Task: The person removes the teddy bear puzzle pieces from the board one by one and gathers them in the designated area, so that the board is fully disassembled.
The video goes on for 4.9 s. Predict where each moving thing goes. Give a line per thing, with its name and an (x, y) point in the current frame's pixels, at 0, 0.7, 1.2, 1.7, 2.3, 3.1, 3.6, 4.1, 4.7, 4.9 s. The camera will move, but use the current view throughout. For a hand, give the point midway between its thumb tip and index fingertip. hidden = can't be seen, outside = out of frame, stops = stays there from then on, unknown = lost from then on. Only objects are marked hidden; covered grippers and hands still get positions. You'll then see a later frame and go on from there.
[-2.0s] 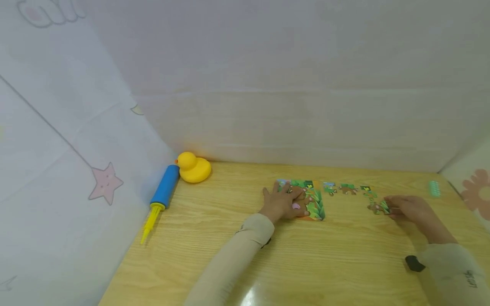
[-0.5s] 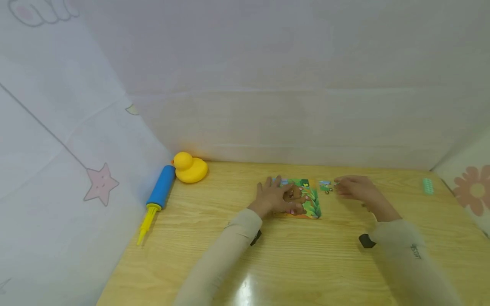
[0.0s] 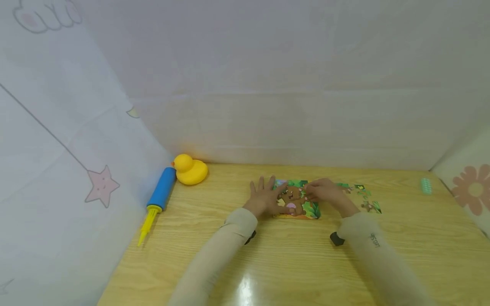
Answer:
brown cross-shaped bear face puzzle piece: (295, 196) (295, 196) (295, 195) (296, 194) (300, 194) (332, 195) (352, 198) (351, 201) stops
right hand: (298, 188) (293, 191) (293, 190) (293, 191) (297, 185) (331, 186) (351, 193) (350, 196) (353, 194) (354, 193)

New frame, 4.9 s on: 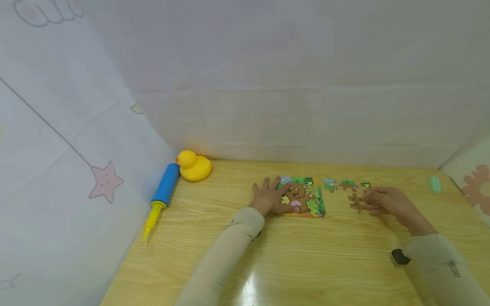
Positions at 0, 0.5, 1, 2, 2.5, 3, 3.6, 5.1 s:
right hand: (360, 192) (354, 187) (321, 181) (286, 189) (285, 189) unknown

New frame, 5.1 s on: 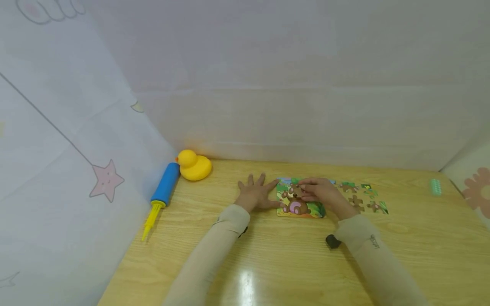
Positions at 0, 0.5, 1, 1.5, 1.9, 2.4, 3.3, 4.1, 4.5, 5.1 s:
brown and pale yellow bear arm puzzle piece: (292, 193) (297, 192) (313, 192) (328, 194) (335, 197) (336, 199) (336, 200) hidden hidden hidden
right hand: (294, 185) (300, 184) (314, 183) (328, 185) (335, 187) (336, 191) (339, 187) (317, 189) (311, 191) (308, 193)

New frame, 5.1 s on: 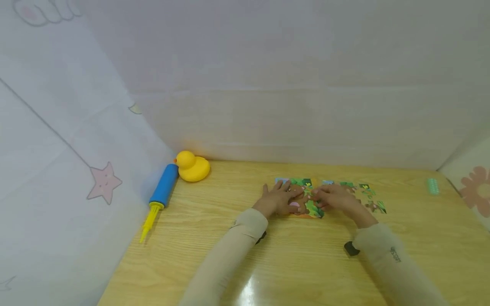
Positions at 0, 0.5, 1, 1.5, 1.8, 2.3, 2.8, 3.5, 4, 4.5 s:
green leafy corner puzzle piece: (315, 209) (315, 209) (314, 208) (313, 208) (314, 208) (314, 206) (333, 205) (363, 215) (379, 223) (384, 223)
right hand: (307, 193) (307, 200) (305, 197) (306, 199) (307, 199) (309, 197) (328, 195) (359, 206) (373, 215) (383, 215)

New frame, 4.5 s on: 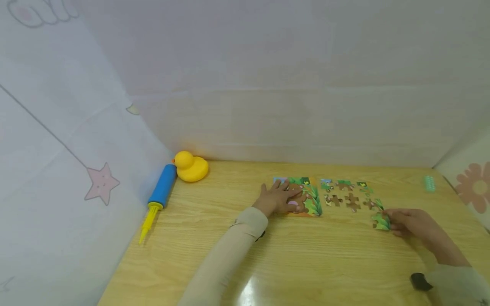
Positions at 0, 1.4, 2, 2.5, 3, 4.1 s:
left hand: (294, 197) (286, 195) (280, 196) unknown
right hand: (381, 213) (320, 190) (300, 198) (297, 202) (295, 199) (298, 197)

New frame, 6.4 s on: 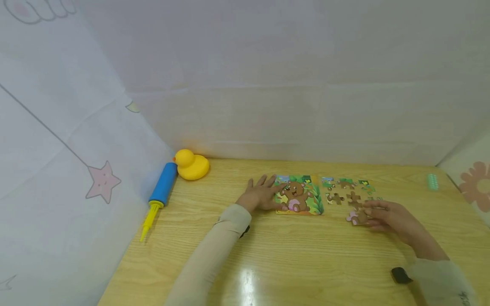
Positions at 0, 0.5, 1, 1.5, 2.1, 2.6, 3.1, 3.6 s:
right hand: (359, 208) (362, 208) (358, 200) (326, 193) (296, 194) (285, 200) stops

